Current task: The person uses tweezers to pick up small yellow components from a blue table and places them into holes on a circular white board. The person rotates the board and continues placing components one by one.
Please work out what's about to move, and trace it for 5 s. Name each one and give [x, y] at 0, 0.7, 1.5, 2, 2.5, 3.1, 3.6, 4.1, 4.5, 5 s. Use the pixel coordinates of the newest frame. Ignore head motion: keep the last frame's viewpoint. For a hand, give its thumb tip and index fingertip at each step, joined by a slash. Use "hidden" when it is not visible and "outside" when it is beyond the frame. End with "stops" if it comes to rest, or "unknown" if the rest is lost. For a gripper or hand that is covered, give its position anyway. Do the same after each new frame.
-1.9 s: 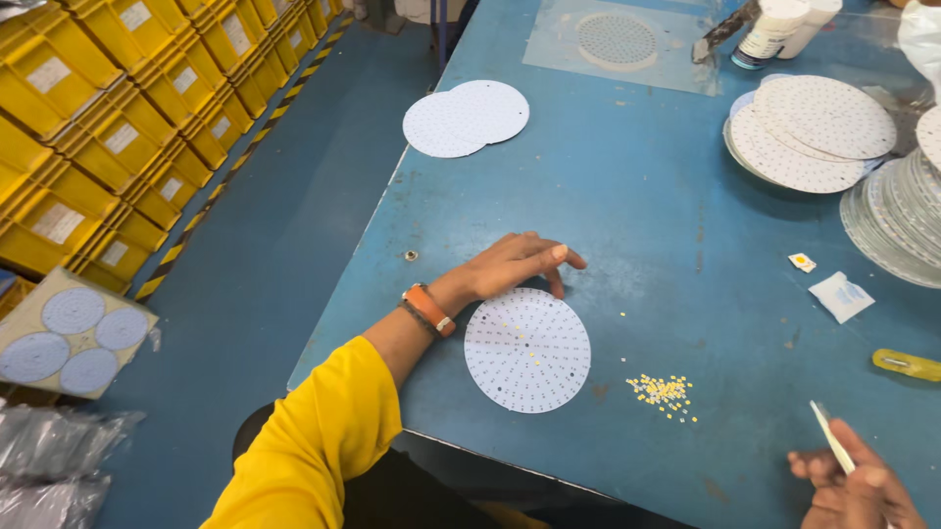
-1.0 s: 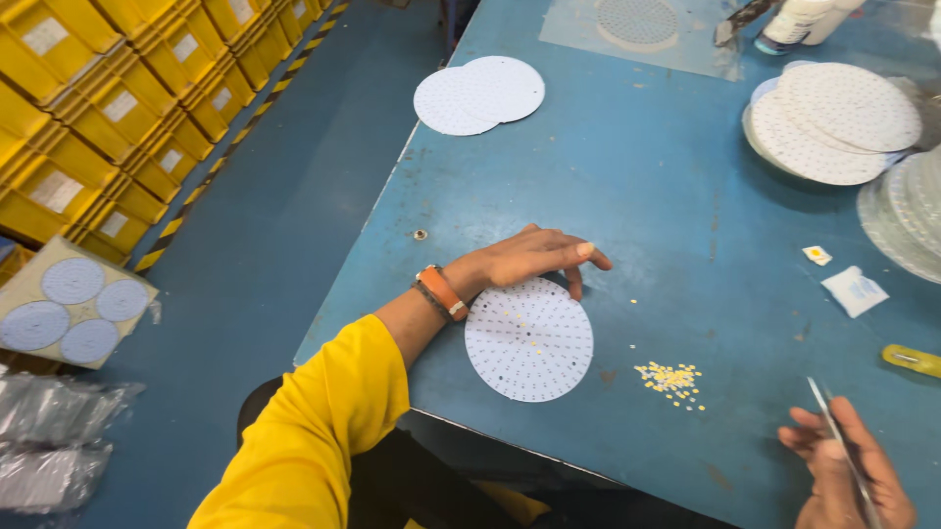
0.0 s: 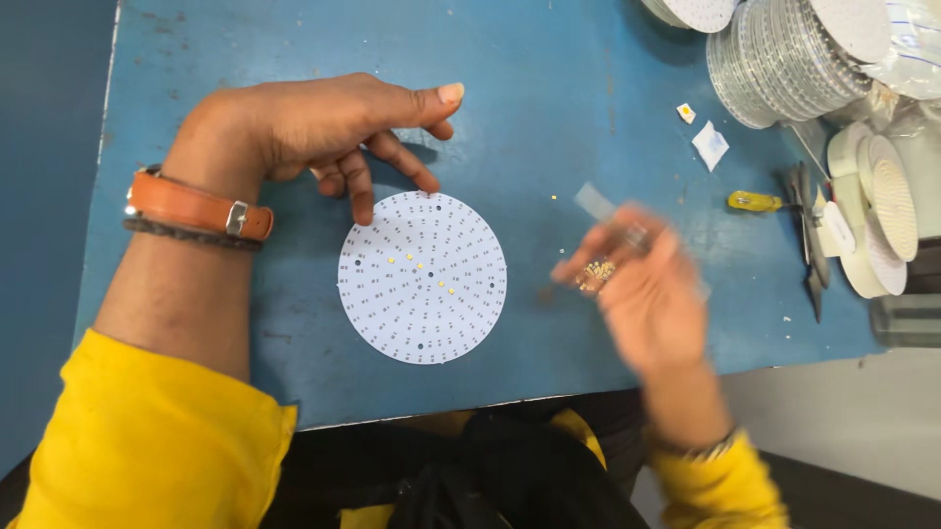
metal tweezers: [635, 238] [736, 246] [673, 200] [638, 310] [588, 369] [571, 354] [572, 352] [508, 390] [519, 385] [564, 335]
round white LED circuit board: [423, 278] [423, 278] [417, 307] [413, 318] [404, 326] stops
pile of tiny yellow LED chips: [595, 275] [595, 275] [621, 226] [525, 272] stops
left hand: [464, 100]/[435, 130] [415, 78]/[412, 122] [402, 94]/[404, 145] [409, 118]/[424, 154] [418, 137]/[431, 168] [418, 150]/[427, 173] [422, 151]/[426, 174] [409, 159]/[408, 164] [407, 150]/[410, 167] [419, 147]/[421, 165]
right hand: [672, 239]/[624, 217] [756, 252]/[702, 224] [670, 186]/[646, 167] [631, 297]/[607, 269] [561, 354]/[566, 340] [545, 334]/[553, 321] [549, 335]/[555, 323] [474, 377]/[485, 364] [486, 374]/[495, 351] [537, 320]/[544, 307]

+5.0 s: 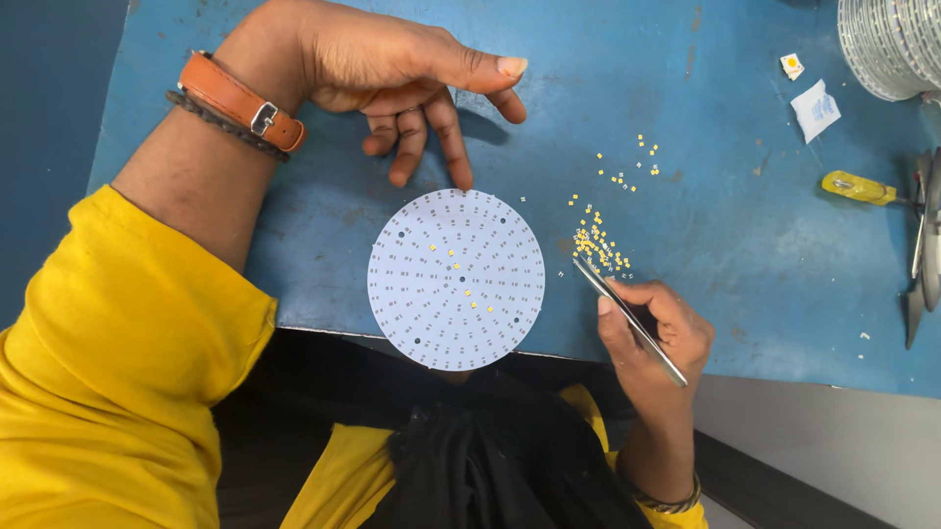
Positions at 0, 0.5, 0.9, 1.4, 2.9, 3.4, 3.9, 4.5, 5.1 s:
metal tweezers: [631, 320] [621, 315] [622, 323] [613, 315] [547, 357] [660, 325] [661, 319] [650, 314] [737, 296]
left hand: [508, 81]/[504, 106] [505, 83]/[500, 107] [500, 85]/[498, 109] [497, 90]/[499, 110] [493, 97]/[499, 121] [510, 80]/[510, 117] [518, 80]/[522, 119] [530, 84]/[521, 120] [548, 58]/[540, 100]
right hand: [603, 299]/[614, 286] [593, 296]/[605, 279] [591, 306]/[598, 287] [583, 304]/[594, 280] [512, 340]/[524, 324] [633, 299]/[640, 292] [630, 294]/[641, 280] [622, 295]/[631, 279] [763, 291]/[740, 301]

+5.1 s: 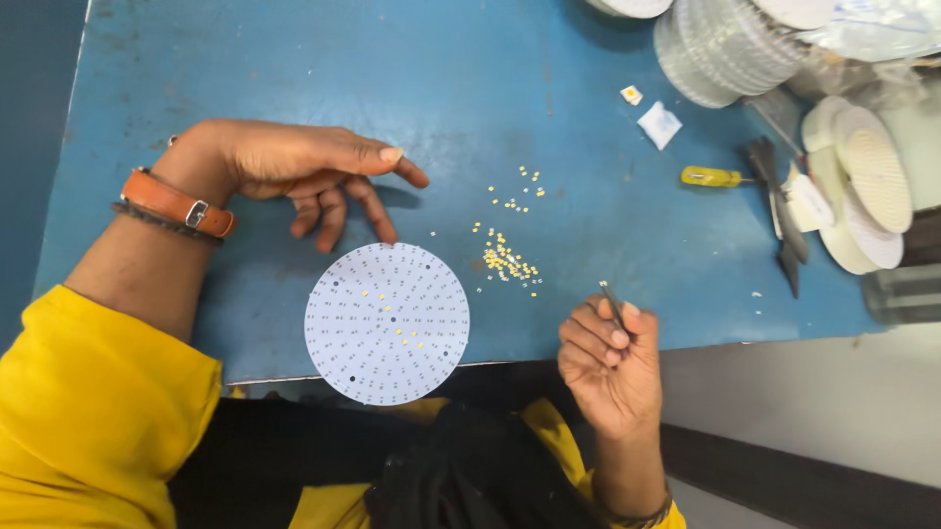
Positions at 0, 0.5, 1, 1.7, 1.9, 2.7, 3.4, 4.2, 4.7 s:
metal tweezers: [617, 313] [553, 355] [501, 375] [529, 313] [532, 312] [518, 309] outside [810, 377] [596, 370]
round white LED circuit board: [387, 323] [387, 323] [387, 323] [387, 323] [387, 323] [387, 323] [402, 307] [388, 262] [386, 233]
left hand: [415, 154]/[432, 177] [406, 150]/[421, 170] [398, 160]/[414, 167] [337, 35]/[403, 77] [269, 458]/[441, 355] [474, 436]/[433, 402] [366, 374]/[386, 344] [335, 319]/[351, 286] [346, 294]/[361, 286]
right hand: [635, 305]/[620, 316] [527, 346]/[529, 334] [471, 363]/[478, 348] [505, 306]/[500, 299] [502, 308]/[496, 301] [498, 310]/[491, 303] [764, 512]/[700, 492] [752, 419]/[773, 366] [609, 390]/[592, 352]

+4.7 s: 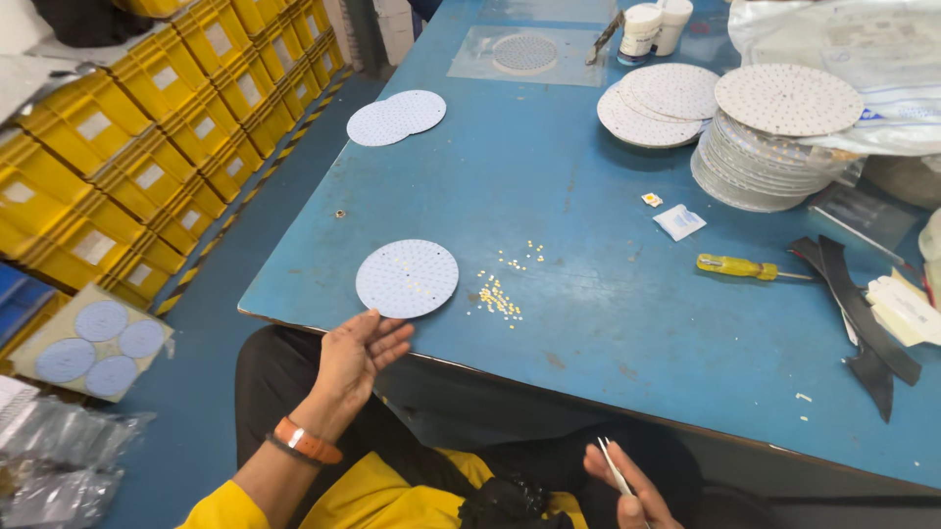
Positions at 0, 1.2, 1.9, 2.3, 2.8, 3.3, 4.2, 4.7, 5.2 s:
metal tweezers: [617, 475] [556, 370] [556, 413] [563, 414] [552, 402] [431, 402] [484, 397] [531, 408] [519, 406]
round white LED circuit board: [407, 279] [404, 278] [396, 306] [392, 326] stops
left hand: [370, 312]/[386, 315] [415, 179]/[443, 222] [393, 197]/[428, 224] [408, 212]/[442, 230] [398, 210]/[436, 230] [396, 210]/[428, 235] [408, 216]/[435, 239] [414, 225]/[441, 242] [420, 228]/[444, 244]
right hand: [626, 500]/[619, 456] [540, 344]/[555, 333] [541, 396]/[544, 391] [547, 400]/[558, 390] [534, 384]/[544, 381] [419, 385]/[431, 384] [475, 380]/[488, 378] [516, 386]/[527, 384] [507, 389]/[520, 382]

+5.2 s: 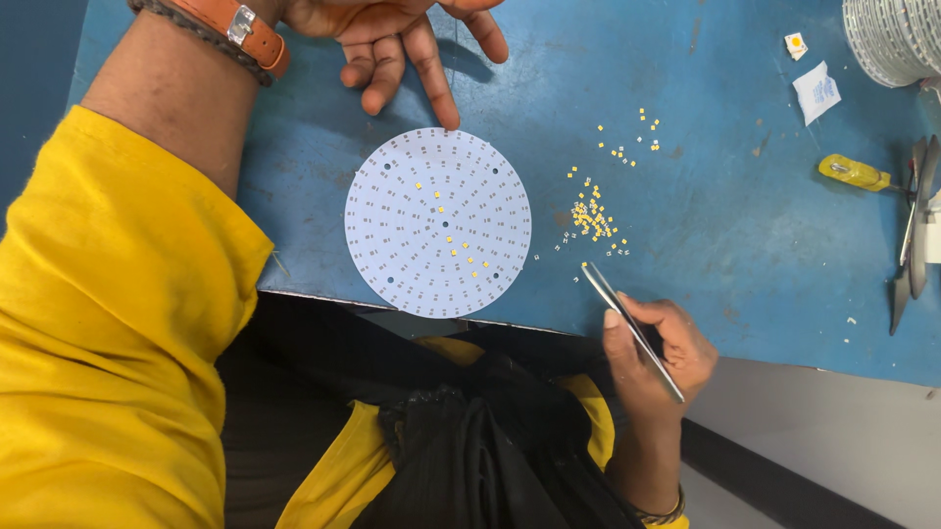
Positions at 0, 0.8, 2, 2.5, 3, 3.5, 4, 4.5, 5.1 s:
metal tweezers: [634, 332] [540, 337] [633, 305] [547, 337] [627, 281] [600, 329] [591, 332] [541, 356] [584, 322]
left hand: [478, 9]/[483, 37] outside/[488, 19] outside/[482, 16] outside/[473, 16] outside/[483, 19] [469, 0]/[482, 18] unknown
right hand: [615, 308]/[627, 297] [512, 312]/[528, 312] [613, 281]/[620, 271] [518, 317]/[535, 309] [611, 254]/[629, 246] [571, 310]/[584, 303] [561, 312]/[579, 301] [521, 325]/[536, 321] [558, 300]/[572, 295]

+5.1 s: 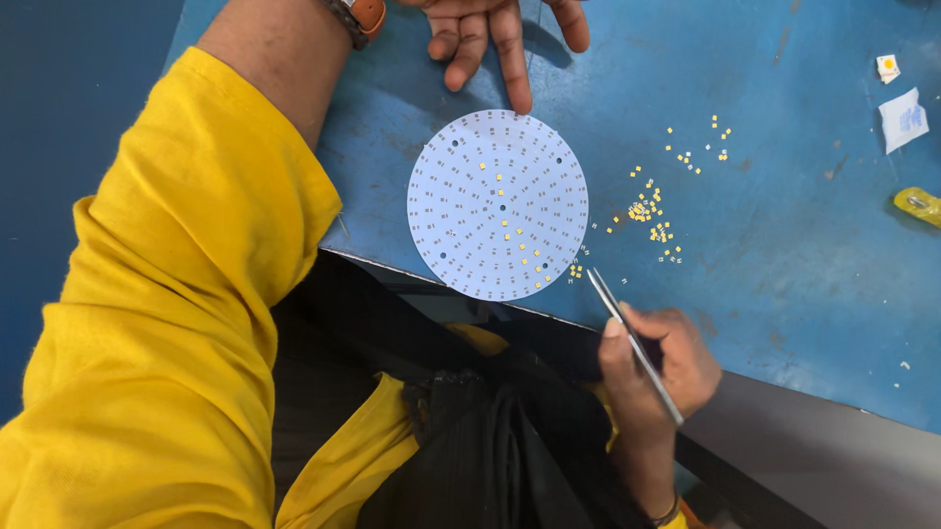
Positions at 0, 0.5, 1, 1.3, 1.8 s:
metal tweezers: [635, 347] [631, 343] [641, 343] [643, 322] [655, 327]
right hand: [611, 320]/[625, 317] [608, 315]/[620, 312] [612, 314]/[624, 304] [610, 310]/[618, 292] [620, 309]/[629, 292]

